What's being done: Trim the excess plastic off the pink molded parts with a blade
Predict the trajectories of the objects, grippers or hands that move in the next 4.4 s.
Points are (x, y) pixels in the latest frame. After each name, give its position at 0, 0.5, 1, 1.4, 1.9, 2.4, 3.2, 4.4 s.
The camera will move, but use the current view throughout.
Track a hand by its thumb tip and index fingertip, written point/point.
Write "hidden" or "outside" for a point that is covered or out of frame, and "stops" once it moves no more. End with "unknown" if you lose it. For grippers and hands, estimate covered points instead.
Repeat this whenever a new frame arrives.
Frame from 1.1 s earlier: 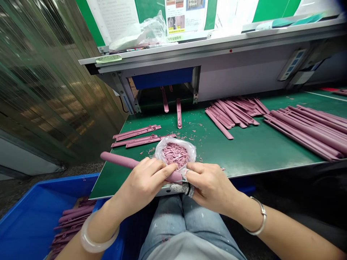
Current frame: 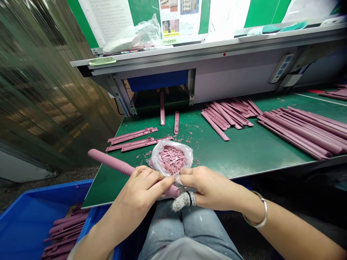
long pink molded plastic part: (134, 173) (148, 194) (151, 216) (155, 217) (149, 206) (151, 196) (155, 200) (156, 214)
small metal trimming blade: (180, 188) (184, 172) (173, 176) (181, 163) (170, 178) (170, 181) (173, 178) (171, 174)
left hand: (164, 189)/(175, 181) (158, 189)/(169, 178) (154, 176)/(164, 200) (161, 180)/(169, 210) (151, 172)/(163, 186) (152, 177)/(159, 192) (155, 173)/(167, 188) (161, 173)/(171, 194)
right hand: (182, 196)/(192, 197) (188, 179)/(188, 183) (184, 179)/(172, 171) (184, 166)/(178, 162) (180, 184)/(169, 184) (179, 188)/(172, 193) (195, 189)/(169, 175) (174, 176)/(173, 178)

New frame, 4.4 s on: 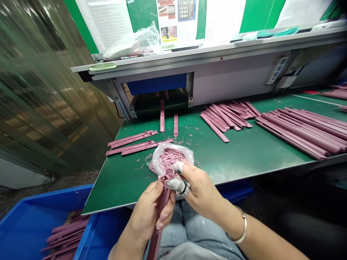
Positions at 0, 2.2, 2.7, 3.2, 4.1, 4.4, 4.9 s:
long pink molded plastic part: (162, 116) hidden hidden (129, 229) hidden hidden (121, 147)
small metal trimming blade: (173, 178) hidden hidden (193, 153) (169, 198) (169, 193) (171, 196)

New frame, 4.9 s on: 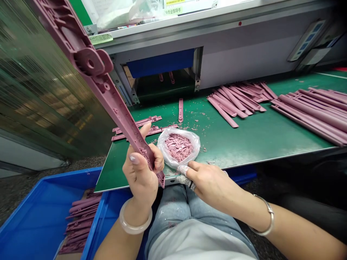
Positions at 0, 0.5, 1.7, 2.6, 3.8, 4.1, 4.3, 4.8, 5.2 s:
long pink molded plastic part: (111, 101) (129, 104) (176, 167) (170, 166) (172, 168) (155, 149) (150, 137) (144, 155) (142, 155)
small metal trimming blade: (176, 178) (178, 172) (200, 121) (194, 125) (181, 143) (159, 205) (177, 177) (185, 166) (188, 172)
left hand: (130, 151)/(157, 139) (137, 140)/(153, 122) (178, 176)/(177, 162) (164, 169)/(183, 164) (174, 160)/(181, 162) (153, 130)/(161, 131) (146, 132)/(156, 128) (164, 166)/(176, 156) (165, 168)/(177, 158)
right hand: (195, 178)/(187, 179) (200, 176)/(183, 165) (216, 126)/(206, 113) (210, 133)/(197, 117) (185, 147)/(187, 148) (168, 204)/(168, 199) (167, 188)/(173, 181) (204, 172)/(195, 176) (197, 171)/(192, 173)

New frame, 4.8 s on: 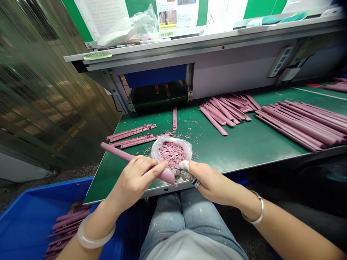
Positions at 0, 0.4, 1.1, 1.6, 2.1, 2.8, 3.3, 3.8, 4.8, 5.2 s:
long pink molded plastic part: (138, 163) (136, 163) (158, 201) (159, 201) (154, 191) (134, 159) (136, 165) (140, 168) (142, 163) (155, 205)
small metal trimming blade: (177, 173) (180, 179) (177, 166) (174, 165) (155, 201) (163, 200) (166, 204) (167, 212) (188, 199) (199, 174)
left hand: (157, 173)/(168, 163) (158, 175)/(169, 165) (171, 173)/(180, 166) (170, 166)/(178, 173) (157, 137)/(165, 140) (130, 156)/(140, 153) (136, 169)/(145, 160) (137, 167)/(148, 162) (150, 176)/(142, 161) (178, 197)/(183, 190)
right hand: (194, 179)/(186, 183) (189, 178)/(184, 180) (185, 171)/(183, 174) (184, 168)/(178, 169) (164, 205)/(164, 203) (171, 204)/(163, 209) (186, 211)/(167, 201) (184, 210)/(167, 203) (176, 199)/(182, 209) (197, 177)/(191, 181)

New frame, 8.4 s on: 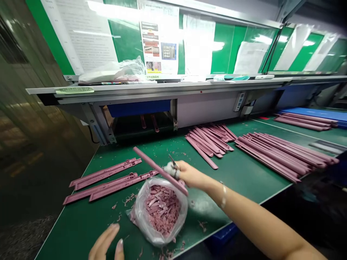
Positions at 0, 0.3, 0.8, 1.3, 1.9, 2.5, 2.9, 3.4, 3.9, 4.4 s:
long pink molded plastic part: (160, 170) outside (201, 253) outside hidden outside outside (138, 249) (132, 243) outside
small metal trimming blade: (173, 161) (186, 184) (228, 256) (177, 222) outside (176, 237) (179, 187) outside outside outside

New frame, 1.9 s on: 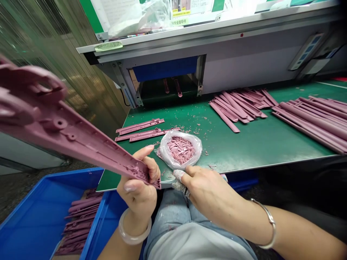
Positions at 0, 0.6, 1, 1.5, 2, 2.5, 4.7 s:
long pink molded plastic part: (87, 141) (147, 165) (173, 172) (160, 157) (157, 148) (152, 155) (153, 154)
small metal trimming blade: (176, 182) (186, 155) (192, 122) (163, 198) (185, 174) (188, 174) (174, 191)
left hand: (126, 181)/(150, 149) (145, 158)/(160, 148) (170, 170)/(177, 162) (158, 139)/(166, 138) (165, 164)/(174, 154) (166, 169)/(179, 160) (140, 125)/(145, 124)
right hand: (193, 185)/(184, 188) (207, 166)/(189, 162) (190, 131)/(197, 131) (175, 197)/(173, 194) (179, 187)/(183, 182) (196, 176)/(195, 178) (179, 198)/(179, 203)

